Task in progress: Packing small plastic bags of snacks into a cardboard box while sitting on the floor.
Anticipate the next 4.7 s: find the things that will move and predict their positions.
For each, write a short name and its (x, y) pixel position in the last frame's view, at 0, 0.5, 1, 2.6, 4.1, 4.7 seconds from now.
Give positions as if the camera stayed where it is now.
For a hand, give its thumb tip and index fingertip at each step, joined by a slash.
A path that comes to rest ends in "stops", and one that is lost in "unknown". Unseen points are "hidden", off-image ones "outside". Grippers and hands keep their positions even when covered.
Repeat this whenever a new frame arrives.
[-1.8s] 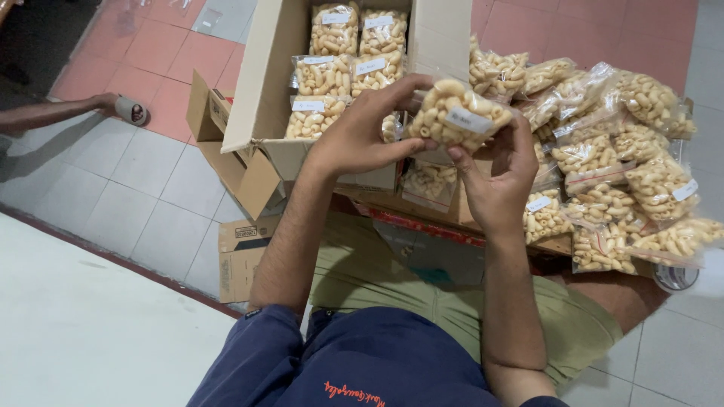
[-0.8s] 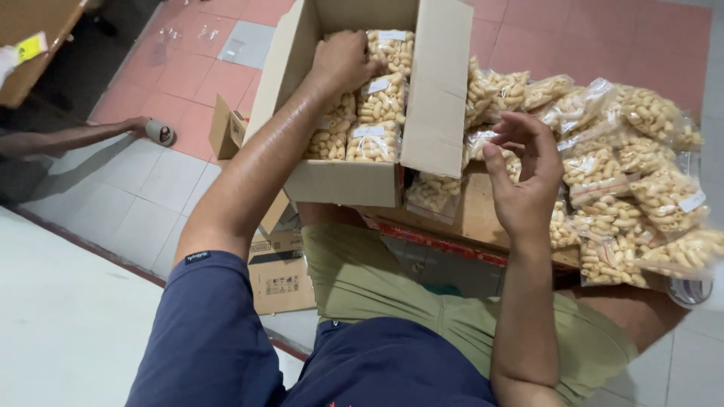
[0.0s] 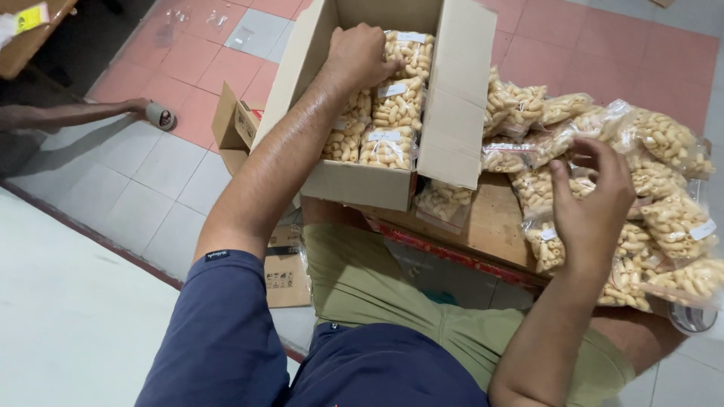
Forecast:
clear labelled bag of snacks: (566, 135) (566, 135) (566, 135) (584, 155) (563, 143) (556, 156)
left hand: (405, 62)/(375, 67) (413, 47)/(389, 46) (410, 46)/(387, 48) unknown
right hand: (553, 168)/(573, 141) (548, 178)/(570, 156) (529, 177)/(539, 154) (614, 168)/(640, 172) (549, 163)/(607, 149) (569, 206)/(587, 158)

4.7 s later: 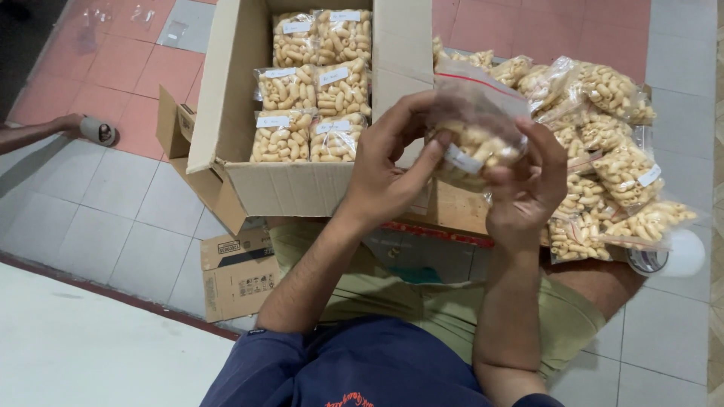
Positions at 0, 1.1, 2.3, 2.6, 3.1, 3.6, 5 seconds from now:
clear labelled bag of snacks: (475, 138) (459, 156) (442, 108) (283, 1) (290, 19) (294, 31) (307, 39)
left hand: (444, 134)/(451, 100) (439, 155)/(437, 138) (409, 144)/(393, 81) (285, 9)/outside unknown
right hand: (515, 176)/(527, 124) (439, 187)/(486, 146) (539, 160)/(524, 121) (549, 126)/(538, 115) (552, 117)/(545, 115) (538, 116)/(532, 114) (476, 137)/(475, 122)

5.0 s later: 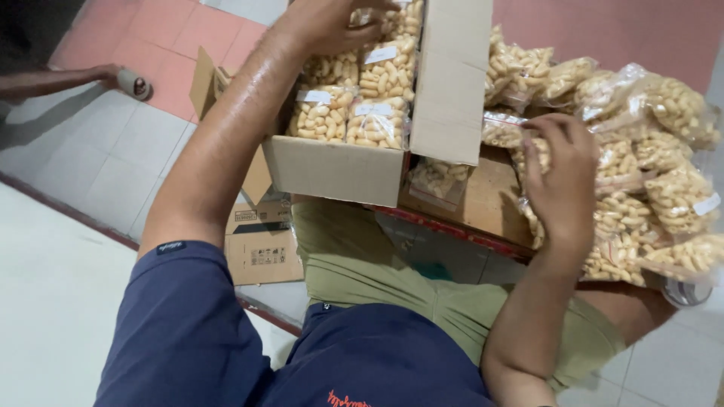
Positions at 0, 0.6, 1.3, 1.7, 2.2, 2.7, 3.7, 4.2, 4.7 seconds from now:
clear labelled bag of snacks: (362, 14) (355, 12) (344, 10) stops
clear labelled bag of snacks: (503, 130) (517, 125) (600, 122) (583, 145) (556, 134) (561, 143) (551, 157) (545, 161) (546, 162)
left hand: (381, 33)/(394, 8) (387, 37)/(395, 17) outside (513, 168)/(515, 97) (499, 165)/(494, 122) (497, 170)/(505, 103) (479, 176)/(478, 114) (485, 180)/(499, 96) (483, 180)/(497, 129)
right hand: (526, 140)/(527, 123) (520, 152)/(520, 139) (550, 148)/(662, 106) (534, 181)/(646, 138) (526, 160)/(616, 121) (522, 167)/(564, 112) (497, 172)/(539, 134) (494, 179)/(534, 145) (498, 179)/(551, 146)

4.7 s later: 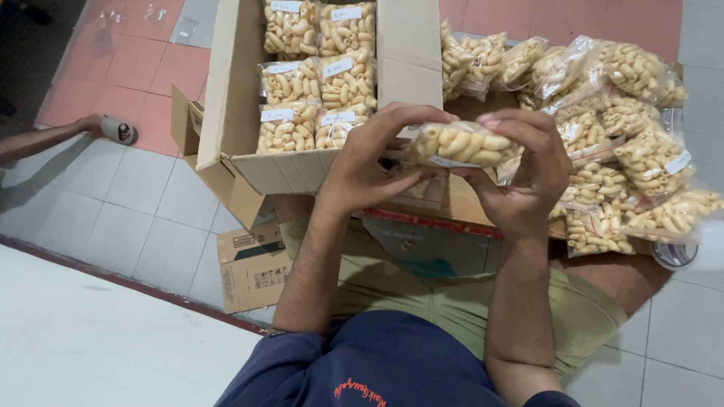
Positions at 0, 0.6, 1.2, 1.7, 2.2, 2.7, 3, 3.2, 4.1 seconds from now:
clear labelled bag of snacks: (462, 144) (409, 128) (334, 124) (341, 126) (319, 115) stops
clear labelled bag of snacks: (418, 178) (418, 178) (418, 178) (418, 178) (418, 178) (418, 178) (419, 148) (435, 144) (430, 171)
left hand: (440, 169)/(440, 118) (414, 158)/(403, 86) (345, 128)/(328, 94) (350, 135)/(330, 122) (397, 132)/(403, 77) (393, 142)/(383, 146) (404, 151)/(382, 153) (410, 156)/(381, 158) (456, 157)/(456, 145)
right hand: (452, 166)/(495, 126) (463, 163)/(492, 106) (505, 118)/(511, 99) (500, 120)/(503, 101) (481, 124)/(489, 107) (423, 166)/(443, 115) (418, 173)/(433, 121) (441, 166)/(454, 123) (516, 134)/(441, 134)

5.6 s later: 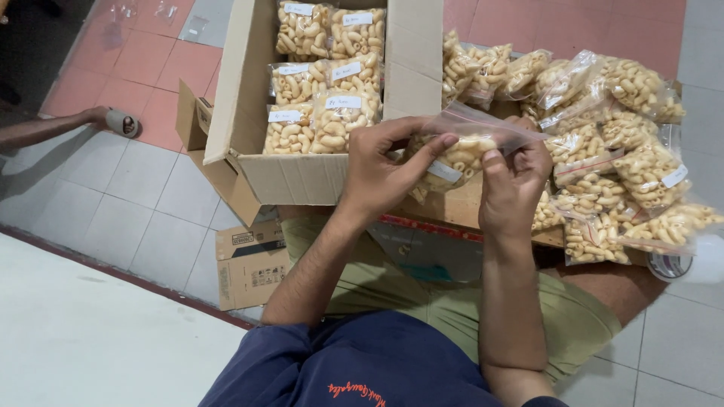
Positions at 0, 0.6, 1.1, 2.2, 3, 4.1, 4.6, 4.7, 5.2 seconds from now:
clear labelled bag of snacks: (458, 153) (459, 149) (456, 145) (454, 151) (507, 165) (490, 166) (326, 124) (250, 99) (269, 130)
left hand: (455, 137)/(451, 129) (448, 134)/(444, 126) (446, 138)/(433, 98) (455, 187)/(442, 82) (464, 220)/(470, 114) (464, 192)/(467, 142) (343, 134)/(309, 89) (285, 103)/(228, 63) (281, 119)/(271, 104)
right hand: (487, 144)/(488, 143) (494, 146)/(492, 131) (474, 155)/(488, 118) (433, 171)/(468, 134) (458, 192)/(494, 148) (479, 192)/(524, 121) (462, 172)/(485, 132) (481, 155)/(500, 129) (495, 143)/(510, 125)

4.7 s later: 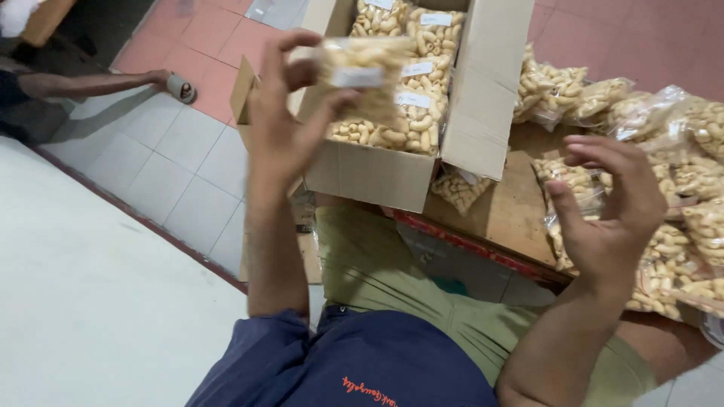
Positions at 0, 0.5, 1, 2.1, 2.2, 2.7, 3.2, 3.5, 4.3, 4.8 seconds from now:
clear labelled bag of snacks: (362, 77) (346, 113) (355, 104) stops
clear labelled bag of snacks: (462, 188) (462, 188) (462, 188) (462, 188) (462, 188) (462, 188) (463, 187) (487, 194) (578, 129) (572, 159)
left hand: (360, 90)/(318, 42) (347, 106)/(337, 90) (373, 94)/(388, 82) (427, 133)/(427, 102) (426, 133)/(426, 101) (425, 130)/(426, 101) (423, 129)/(429, 104) (421, 130)/(429, 102) (540, 167)/(536, 110) (540, 153)/(546, 145)
right hand: (547, 175)/(573, 151) (564, 165)/(584, 149) (565, 166)/(584, 148) (578, 159)/(593, 144) (578, 160)/(592, 144) (576, 154)/(590, 137) (481, 210)/(490, 167) (483, 225)/(503, 185) (502, 219)/(712, 139) (554, 182)/(563, 156)

